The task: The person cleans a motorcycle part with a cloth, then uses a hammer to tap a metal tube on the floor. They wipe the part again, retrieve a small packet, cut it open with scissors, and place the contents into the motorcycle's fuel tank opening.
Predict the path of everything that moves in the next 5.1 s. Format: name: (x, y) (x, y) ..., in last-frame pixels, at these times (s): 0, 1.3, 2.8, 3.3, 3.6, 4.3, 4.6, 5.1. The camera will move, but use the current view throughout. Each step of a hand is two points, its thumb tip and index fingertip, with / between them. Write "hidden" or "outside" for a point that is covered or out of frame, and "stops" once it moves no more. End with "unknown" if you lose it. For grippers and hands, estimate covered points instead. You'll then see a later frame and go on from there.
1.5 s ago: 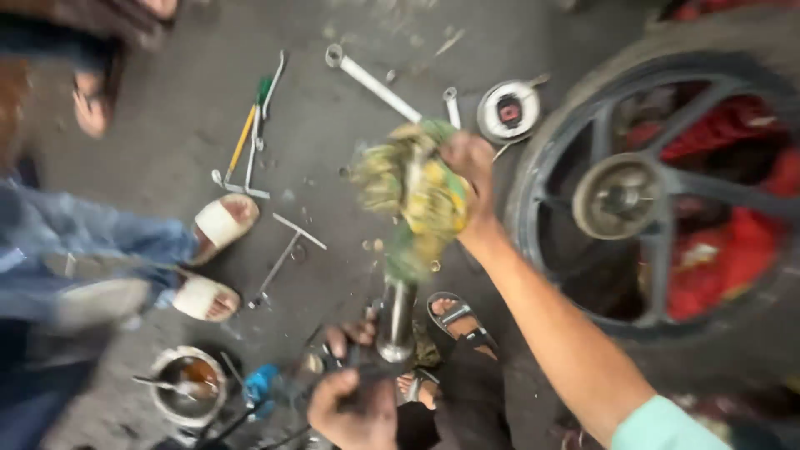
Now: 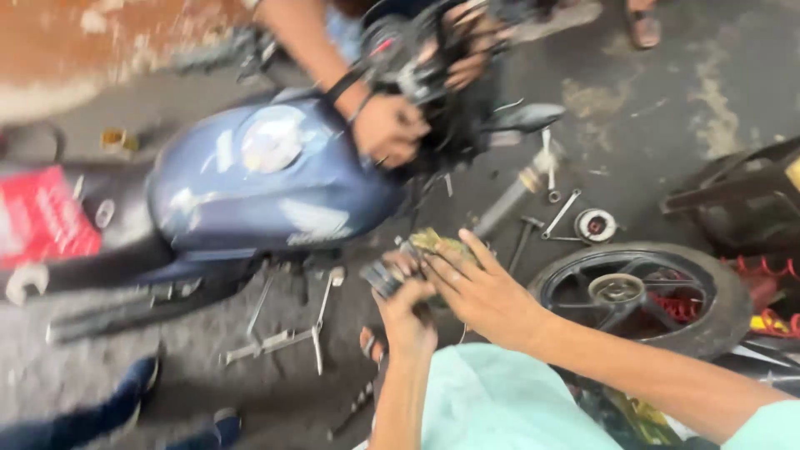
metal steering stem with fork clamp: (431, 250) (190, 346) outside outside outside outside stops
green and yellow rag: (444, 250) (251, 358) outside outside outside outside outside (91, 400)
small plastic packet of yellow grease: hidden outside outside outside outside outside outside (74, 360)
left hand: (426, 295)/(408, 276) (164, 417)/(142, 418) outside outside outside outside outside (82, 393)/(99, 392)
right hand: (462, 315)/(442, 273) (227, 359)/(237, 352) outside outside outside outside outside (91, 362)/(100, 368)

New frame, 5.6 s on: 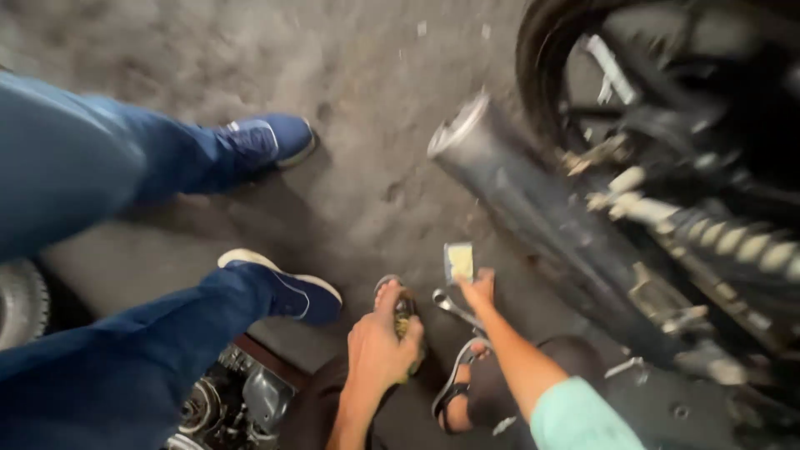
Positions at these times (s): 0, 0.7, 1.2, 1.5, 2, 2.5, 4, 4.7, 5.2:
green and yellow rag: (405, 328) outside hidden hidden hidden hidden outside hidden hidden
small plastic packet of yellow grease: (460, 262) outside hidden hidden hidden hidden hidden hidden hidden
left hand: (416, 315)/(408, 299) outside unknown
right hand: (455, 278)/(479, 276) outside unknown

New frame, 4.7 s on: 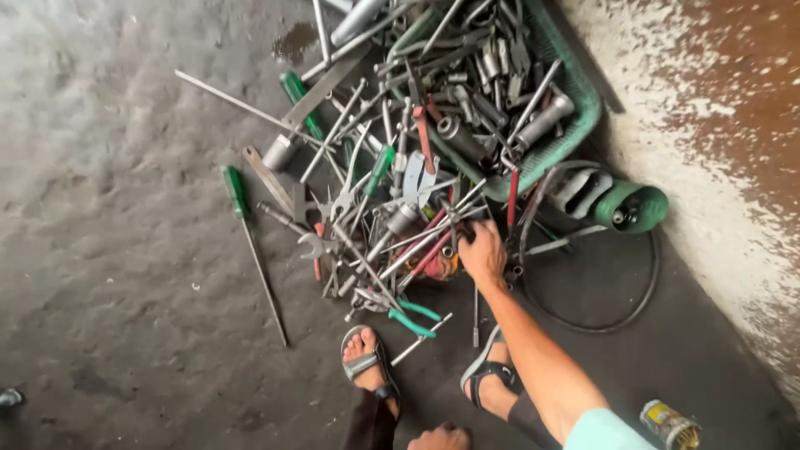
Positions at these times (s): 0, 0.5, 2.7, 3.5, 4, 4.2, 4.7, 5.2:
left hand: (463, 439)/(466, 437) (451, 428)/(453, 423) unknown

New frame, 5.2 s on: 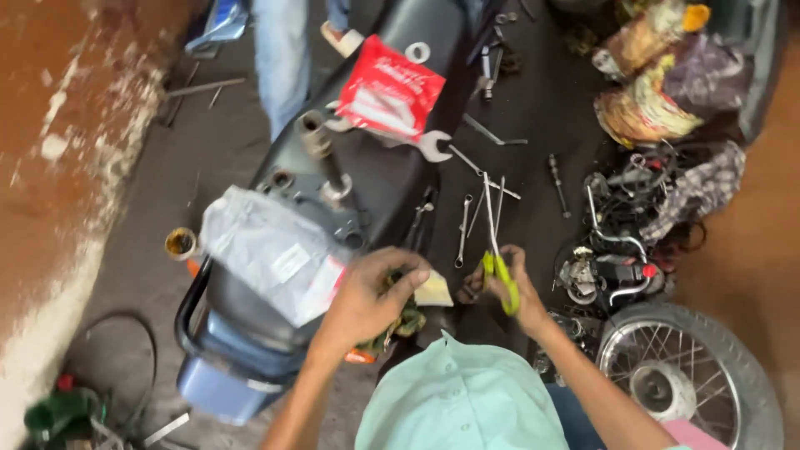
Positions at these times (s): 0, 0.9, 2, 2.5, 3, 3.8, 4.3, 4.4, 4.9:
green and yellow rag: (398, 319) hidden outside outside outside outside outside outside outside
small plastic packet of yellow grease: (431, 290) (589, 191) outside outside outside outside outside outside outside
scissors with lime-green handles: (498, 262) (549, 228) hidden hidden hidden (545, 206) stops
left hand: (419, 277)/(419, 272) (577, 183)/(571, 184) outside outside outside outside outside outside outside
right hand: (480, 281)/(492, 249) (576, 206)/(580, 199) outside outside outside outside outside outside outside

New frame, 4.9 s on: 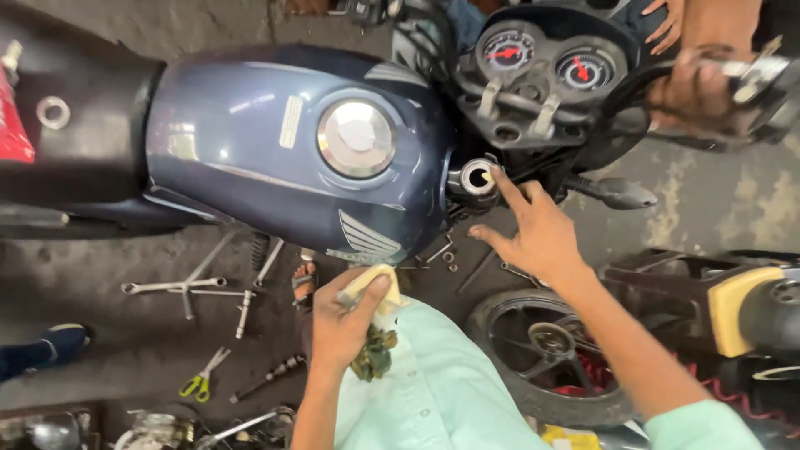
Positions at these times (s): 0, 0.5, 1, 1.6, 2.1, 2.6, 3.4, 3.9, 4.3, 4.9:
green and yellow rag: (374, 354) (360, 375) (318, 376) (273, 351) (254, 343) (242, 343) (282, 377) (366, 420) (372, 419) (380, 422)
small plastic packet of yellow grease: (372, 286) (354, 312) (321, 310) (288, 284) (276, 278) (264, 278) (288, 312) (344, 363) (348, 365) (353, 368)
left hand: (385, 281)/(386, 274) (362, 303)/(367, 297) (333, 303)/(339, 298) (301, 281)/(309, 276) (289, 275)/(299, 271) (277, 274)/(287, 274) (300, 306)/(306, 300) (353, 356)/(357, 347) (360, 359)/(361, 350) (367, 361)/(368, 350)
right hand: (470, 238)/(492, 173) (478, 236)/(489, 184) (479, 220)/(484, 170) (439, 221)/(473, 177) (435, 204)/(487, 160) (445, 203)/(475, 168) (471, 214)/(471, 156) (485, 236)/(461, 165) (486, 230)/(466, 164) (502, 204)/(490, 163)

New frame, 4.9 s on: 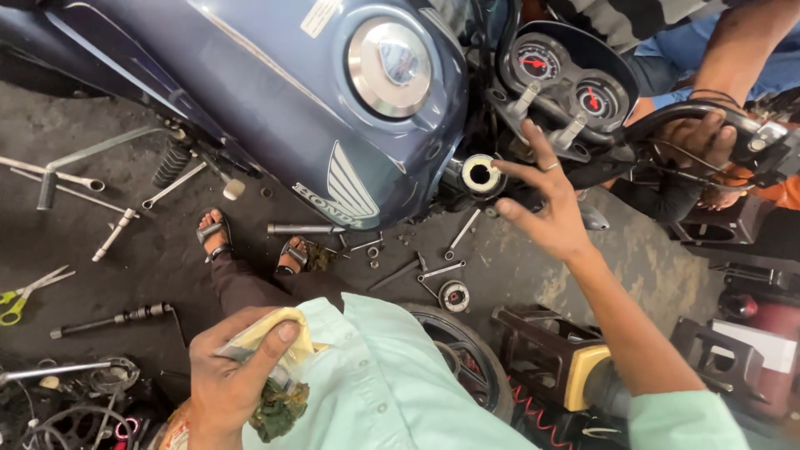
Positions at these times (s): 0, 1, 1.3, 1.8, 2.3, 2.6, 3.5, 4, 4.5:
green and yellow rag: (280, 408) (288, 418) (292, 415) (298, 413) (349, 373) (356, 380) (341, 378) (333, 385) (324, 384)
small plastic packet of yellow grease: (266, 335) (280, 345) (285, 342) (290, 338) (362, 295) (378, 305) (349, 306) (337, 310) (330, 309)
left hand: (289, 331)/(290, 318) (298, 341)/(301, 329) (303, 337)/(306, 326) (309, 335)/(310, 323) (371, 295)/(367, 283) (400, 304)/(399, 292) (364, 301)/(362, 293) (353, 304)/(353, 295) (347, 302)/(347, 293)
right hand: (493, 210)/(496, 165) (487, 223)/(489, 167) (498, 226)/(501, 173) (492, 219)/(494, 165) (472, 263)/(476, 213) (408, 305)/(406, 270) (477, 231)/(500, 167) (493, 224)/(506, 171) (458, 229)/(487, 177)

